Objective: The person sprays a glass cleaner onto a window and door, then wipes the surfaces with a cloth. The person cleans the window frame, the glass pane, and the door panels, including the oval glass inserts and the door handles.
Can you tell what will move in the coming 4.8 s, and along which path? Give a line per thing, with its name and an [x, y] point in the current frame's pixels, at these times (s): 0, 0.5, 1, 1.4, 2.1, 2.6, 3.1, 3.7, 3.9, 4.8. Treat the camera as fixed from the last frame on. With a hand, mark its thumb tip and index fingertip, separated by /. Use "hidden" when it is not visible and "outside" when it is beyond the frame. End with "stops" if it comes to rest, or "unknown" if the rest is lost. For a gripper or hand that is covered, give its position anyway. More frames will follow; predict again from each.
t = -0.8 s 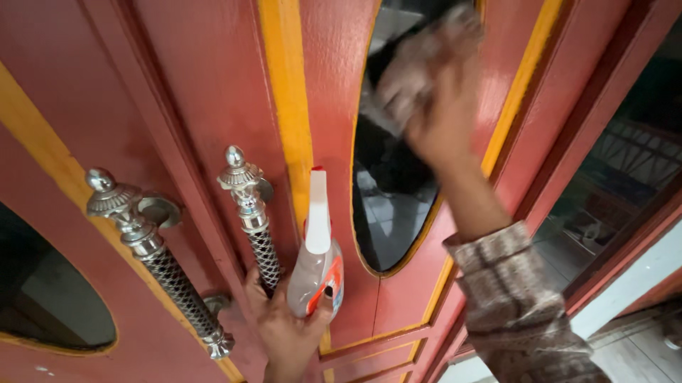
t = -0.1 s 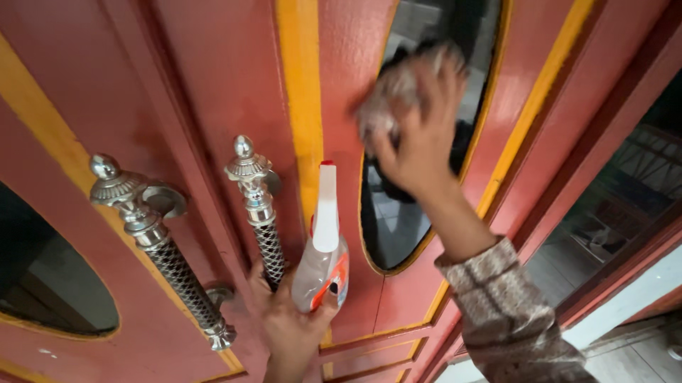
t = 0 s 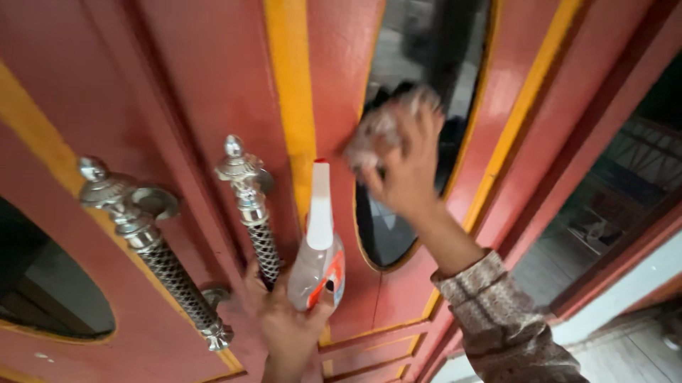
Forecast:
glass cleaner spray bottle: [319, 255] [318, 255] [323, 256] [329, 258] [330, 263] [326, 264] [328, 264] [326, 266] [328, 268] [323, 265]
crumpled pinkish-brown cloth: [390, 128] [389, 141] [416, 66] [406, 184] [440, 97] [429, 196] [400, 262] [386, 248] [390, 259] [416, 178]
left hand: [329, 292]/[296, 263] [327, 295]/[299, 265] [329, 295]/[301, 266] [330, 297]/[306, 266] [329, 303]/[309, 272] [328, 304]/[304, 273] [327, 305]/[306, 277] [325, 308]/[302, 278] stops
right hand: [358, 160]/[376, 138] [361, 175]/[370, 149] [414, 66]/[434, 29] [379, 203]/[396, 182] [420, 119]/[437, 80] [404, 206]/[421, 189] [387, 277]/[388, 266] [371, 264]/[372, 254] [375, 273]/[376, 263] [394, 193]/[402, 171]

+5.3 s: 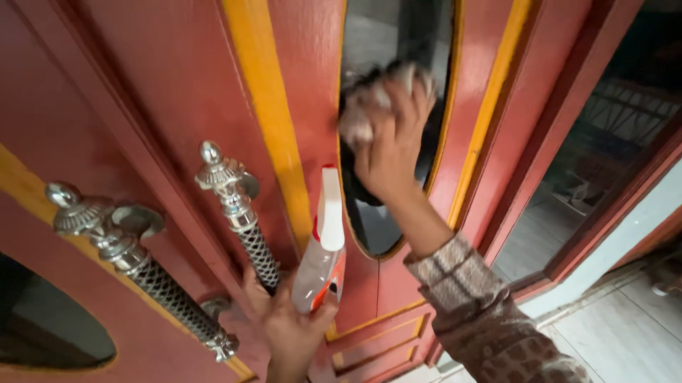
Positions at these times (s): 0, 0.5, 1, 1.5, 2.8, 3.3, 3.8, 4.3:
glass cleaner spray bottle: [323, 252] [320, 258] [336, 272] [427, 285] [467, 162] [480, 112] [487, 82] [465, 74]
crumpled pinkish-brown cloth: [382, 103] [389, 0] [413, 196] [458, 252] [519, 171] [541, 117] [514, 84] [536, 7]
left hand: [330, 294]/[303, 266] [323, 298]/[297, 268] [344, 307]/[314, 279] [434, 323]/[411, 288] [491, 118]/[473, 93] [527, 41]/[512, 7] outside outside
right hand: [361, 125]/[365, 100] [394, 20]/outside [404, 206]/[408, 183] [459, 269]/[442, 261] [514, 176]/[522, 161] [522, 127]/[547, 105] [483, 108]/[517, 70] [496, 37]/outside

